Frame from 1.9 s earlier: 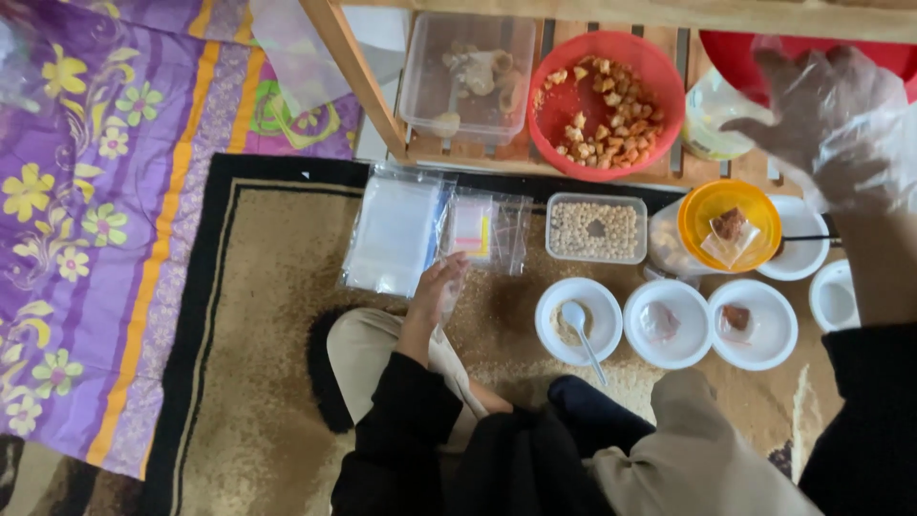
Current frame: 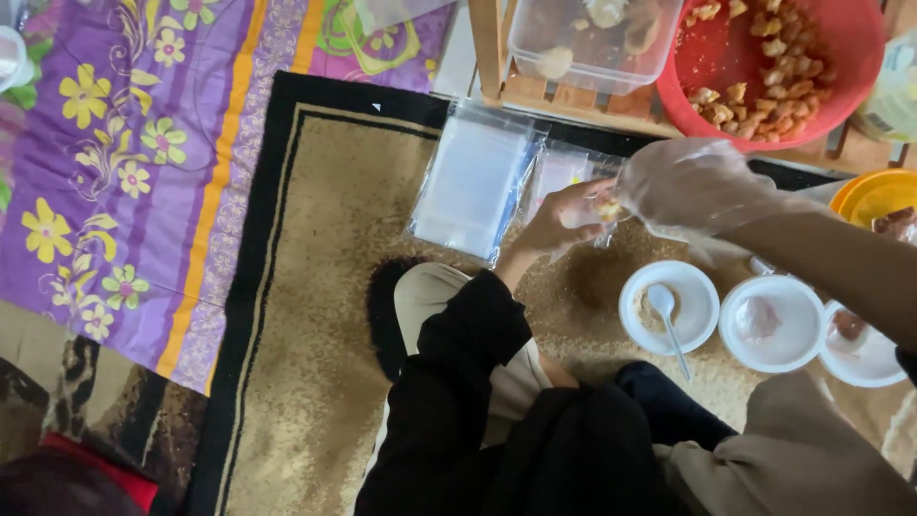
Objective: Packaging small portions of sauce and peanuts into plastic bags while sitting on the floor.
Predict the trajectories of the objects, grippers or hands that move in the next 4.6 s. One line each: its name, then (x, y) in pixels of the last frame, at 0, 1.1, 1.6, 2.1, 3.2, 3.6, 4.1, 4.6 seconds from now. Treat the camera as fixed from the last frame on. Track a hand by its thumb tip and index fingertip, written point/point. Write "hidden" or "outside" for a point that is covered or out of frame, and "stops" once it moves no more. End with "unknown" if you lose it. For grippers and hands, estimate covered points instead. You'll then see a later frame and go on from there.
clear zip bag for fried snacks: (590, 222) (549, 205) (547, 209) (566, 229) (524, 219) (545, 201) stops
clear plastic spoon: (616, 208) (740, 69) (710, 68) (606, 163) (699, 67) (710, 53) (725, 36) (704, 60)
left hand: (604, 229)/(612, 179) (523, 166)/(577, 165) (526, 165)/(581, 166) (546, 182)/(606, 195) (487, 205)/(556, 189) (523, 169)/(551, 142) (531, 172)/(569, 151) (531, 171)/(575, 156)
right hand: (655, 154)/(659, 182) (791, 53)/(752, 61) (759, 58)/(722, 73) (630, 142)/(615, 152) (763, 64)/(812, 34) (812, 75)/(834, 41) (747, 34)/(773, 55) (742, 62)/(737, 79)

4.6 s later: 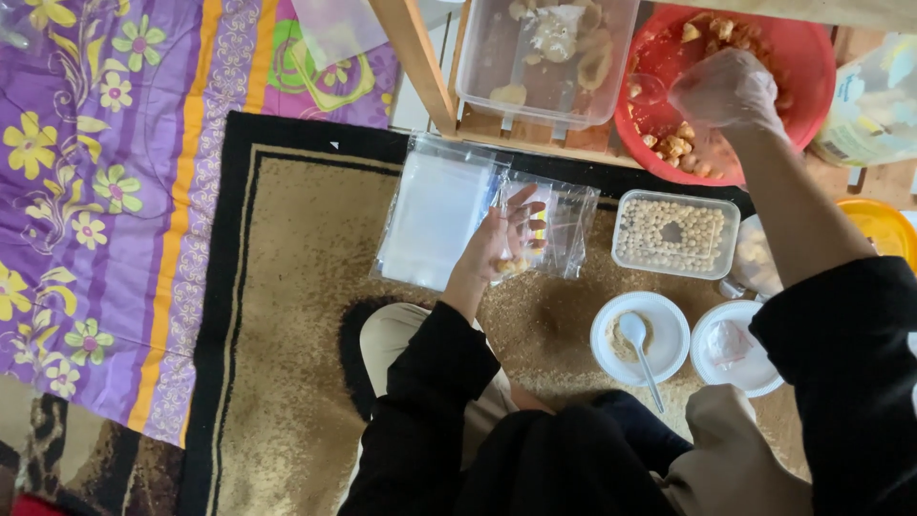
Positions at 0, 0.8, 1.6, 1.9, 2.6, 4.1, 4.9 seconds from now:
clear zip bag for fried snacks: (513, 241) (526, 279) (523, 262) (527, 256) (520, 258) (520, 269) (513, 267)
clear plastic spoon: (658, 89) (545, 222) (566, 188) (714, 88) (666, 89) (674, 213) (685, 235)
left hand: (490, 210)/(536, 190) (511, 240)/(582, 234) (524, 236)/(568, 215) (528, 237)/(564, 215) (503, 223)/(554, 209) (486, 238)/(555, 225) (482, 228)/(550, 217)
right hand: (695, 89)/(691, 108) (574, 214)/(568, 217) (579, 142)/(634, 202) (757, 40)/(753, 30) (697, 91)/(688, 98) (717, 216)/(704, 241) outside

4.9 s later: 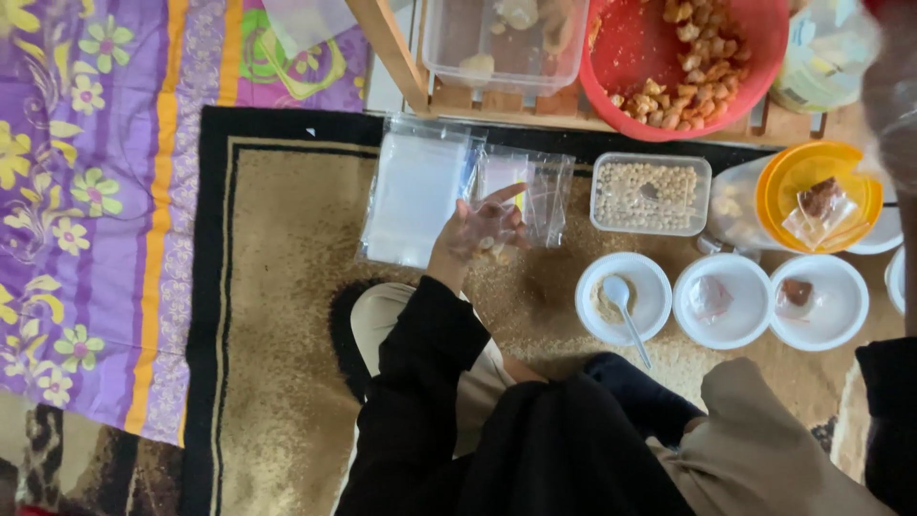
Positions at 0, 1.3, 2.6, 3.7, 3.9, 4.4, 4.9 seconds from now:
clear zip bag for fried snacks: (493, 235) (495, 233) (578, 366) (588, 392) (587, 397) (584, 400) (591, 394)
left hand: (459, 198)/(525, 184) (464, 204)/(530, 190) (583, 355)/(579, 329) (583, 374)/(580, 370) (587, 377)/(581, 372) (573, 375)/(576, 384) (606, 392)/(602, 368)
right hand: (884, 34)/outside (596, 159)/(626, 63) (631, 346)/(615, 331) (593, 379)/(606, 367) (575, 385)/(596, 365) (597, 378)/(611, 370) (586, 386)/(603, 371)

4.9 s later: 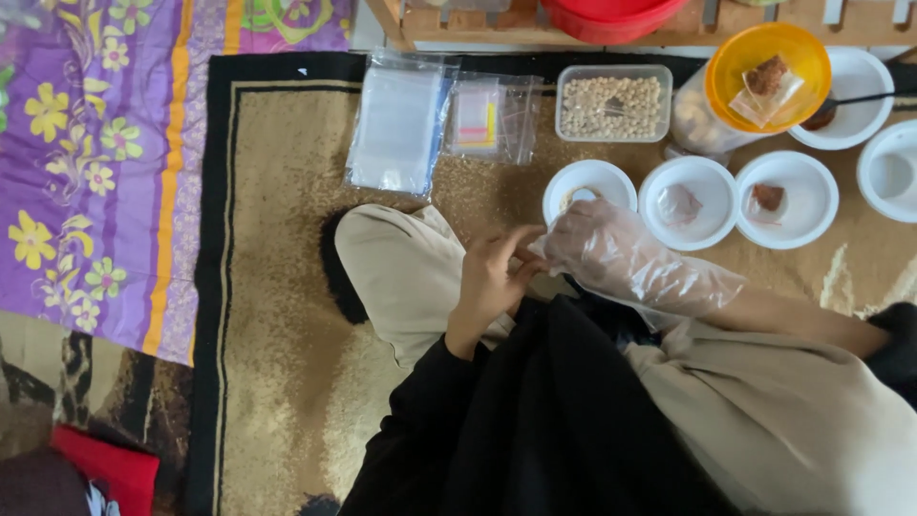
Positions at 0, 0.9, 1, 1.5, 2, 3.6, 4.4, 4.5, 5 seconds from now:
clear zip bag for fried snacks: (542, 267) (536, 219) (529, 213) (524, 220) (528, 234) (710, 111) (767, 93) stops
left hand: (553, 259)/(545, 232) (525, 225)/(523, 222) (509, 221)/(502, 217) (510, 226)/(506, 214) (513, 229)/(510, 219) (529, 213)/(509, 182) (485, 166)/(479, 158) (500, 179)/(493, 159) (520, 172)/(491, 132)
right hand: (539, 263)/(557, 252) (559, 224)/(566, 162) (552, 220)/(562, 163) (558, 227)/(552, 204) (551, 241)/(536, 205) (769, 106)/(749, 100) (631, 87)/(646, 72) (580, 104)/(588, 90) (520, 152)/(530, 147)

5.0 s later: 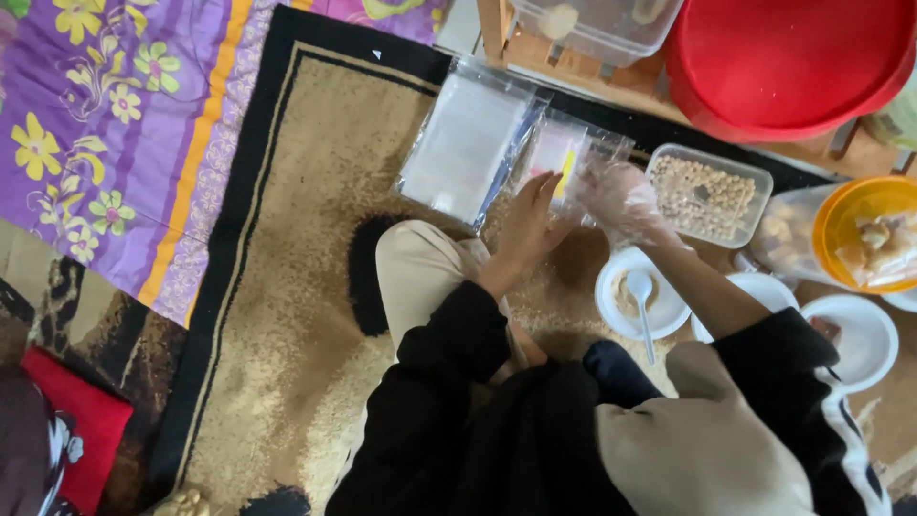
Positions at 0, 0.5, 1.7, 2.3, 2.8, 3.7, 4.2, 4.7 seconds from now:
tiny clear zip bag: (567, 198) (587, 252) (608, 289) (600, 309) (584, 310) (593, 271) (597, 274) (600, 278)
left hand: (577, 222)/(562, 175) (604, 269)/(595, 224) (611, 306)/(601, 263) (588, 306)/(598, 290) (575, 301)/(590, 290) (582, 264)/(584, 252) (586, 269)/(590, 256) (594, 277)/(592, 263)
right hand: (577, 192)/(588, 188) (579, 255)/(589, 234) (609, 294)/(620, 280) (606, 308)/(611, 304) (595, 311)/(596, 306) (598, 276)/(598, 275) stops

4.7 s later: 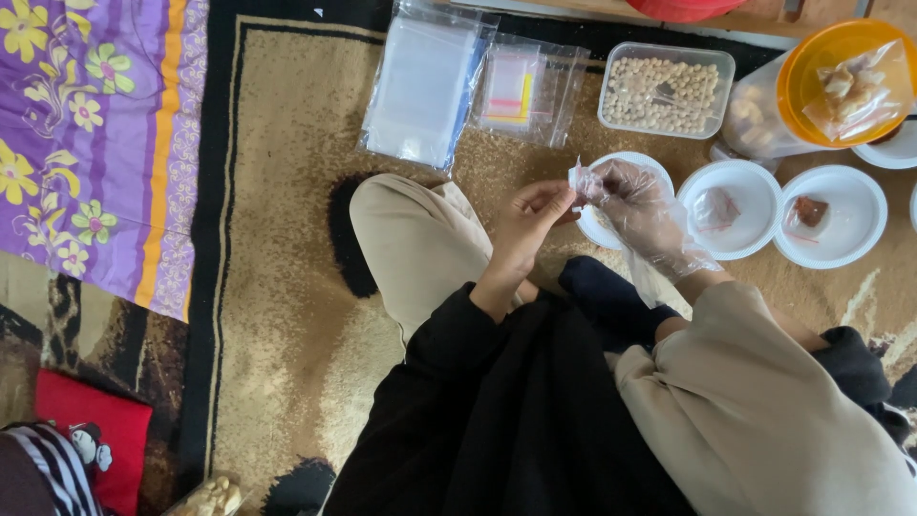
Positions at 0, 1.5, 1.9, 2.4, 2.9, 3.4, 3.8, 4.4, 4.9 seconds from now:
clear plastic spoon: (676, 95) (676, 95) (676, 95) (676, 95) (676, 95) (661, 85) (552, 170) (559, 183) (559, 183)
tiny clear zip bag: (577, 189) (556, 170) (575, 195) (578, 206) (536, 184) (519, 169) (524, 210) (533, 212) (537, 208)
left hand: (573, 190)/(569, 179) (580, 202)/(575, 193) (595, 210)/(590, 166) (590, 223)/(597, 180) (551, 170)/(546, 145) (506, 141)/(534, 132) (516, 187)/(542, 188) (528, 189)/(561, 194) (525, 182)/(565, 187)
right hand: (574, 189)/(576, 190) (585, 194)/(586, 181) (575, 189)/(578, 188) (582, 206)/(575, 184) (600, 150)/(597, 115) (662, 106)/(647, 102) (628, 140)/(584, 121) (611, 171)/(618, 181) (612, 167)/(617, 176)

